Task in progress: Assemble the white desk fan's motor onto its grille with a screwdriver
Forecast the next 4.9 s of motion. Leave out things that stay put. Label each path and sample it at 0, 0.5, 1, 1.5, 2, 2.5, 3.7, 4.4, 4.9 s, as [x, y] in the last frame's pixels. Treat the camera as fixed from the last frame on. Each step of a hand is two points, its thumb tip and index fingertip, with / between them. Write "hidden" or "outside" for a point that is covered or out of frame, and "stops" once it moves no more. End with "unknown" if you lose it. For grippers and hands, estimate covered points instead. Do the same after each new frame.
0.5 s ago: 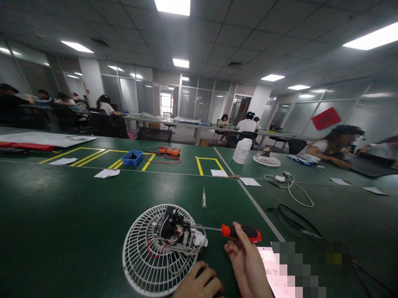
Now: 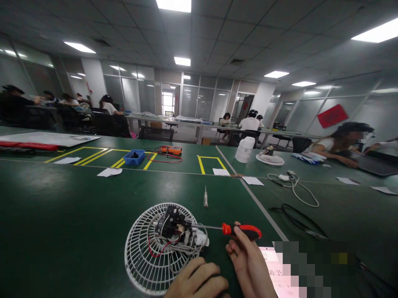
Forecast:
left hand: [223, 282]/[226, 286] [178, 243]/[189, 237] [178, 227]/[174, 208] [177, 226]/[171, 204] [176, 224]/[172, 206] [177, 223]/[171, 205] [180, 225]/[166, 197] [180, 225]/[167, 204] [180, 225]/[168, 205]
right hand: [235, 226]/[237, 227] [233, 229]/[237, 225] [236, 228]/[237, 227] [236, 228]/[237, 225] [237, 226]/[235, 220] [235, 223]/[239, 235] [234, 223]/[235, 235] [235, 225]/[236, 225] [235, 224]/[237, 219]

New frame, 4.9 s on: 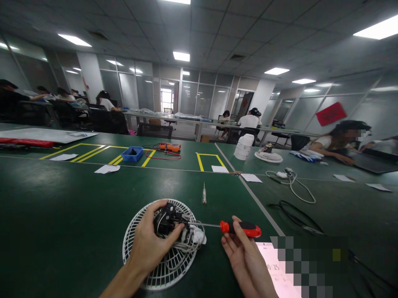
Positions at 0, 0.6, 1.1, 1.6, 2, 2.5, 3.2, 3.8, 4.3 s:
right hand: [233, 220]/[234, 215] [233, 223]/[235, 216] [231, 225]/[234, 217] [232, 224]/[233, 218] [230, 224]/[232, 217] [232, 223]/[232, 217] [234, 220]/[236, 219] [235, 224]/[240, 220] [239, 221]/[242, 220]

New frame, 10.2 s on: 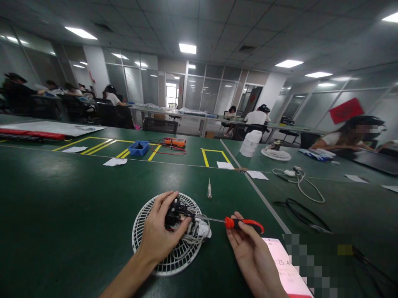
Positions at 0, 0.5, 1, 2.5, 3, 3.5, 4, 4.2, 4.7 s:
left hand: [185, 215]/[178, 193] [184, 215]/[177, 193] [183, 215]/[176, 193] [184, 216]/[168, 188] [185, 216]/[171, 190] stops
right hand: [238, 219]/[239, 213] [236, 222]/[240, 214] [239, 217]/[239, 213] [238, 225]/[246, 222] [238, 219]/[241, 218] [238, 222]/[242, 218] [238, 228]/[243, 217] [240, 231]/[243, 219] [237, 217]/[239, 222]

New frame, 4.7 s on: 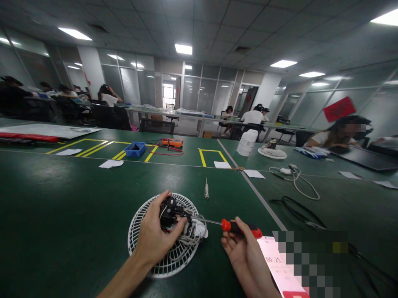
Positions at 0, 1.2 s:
red and black screwdriver: [229, 226] [221, 233]
right hand: [234, 216]/[235, 221] [215, 225]/[220, 211]

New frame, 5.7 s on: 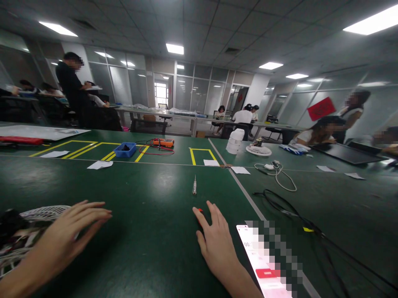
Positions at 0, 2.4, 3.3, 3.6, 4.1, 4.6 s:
white fan grille with motor: [22, 236] [63, 235] [156, 217] [167, 218] [166, 216] [165, 214]
left hand: [111, 228]/[118, 219] [91, 204]/[82, 190] [167, 199]/[166, 182] [177, 203]/[174, 182] [170, 227]/[175, 212] [179, 242]/[190, 234]
right hand: [204, 232]/[194, 211] [208, 230]/[196, 219] [197, 227]/[192, 219] [201, 224]/[196, 217] [206, 220]/[201, 221] [199, 229]/[195, 230]

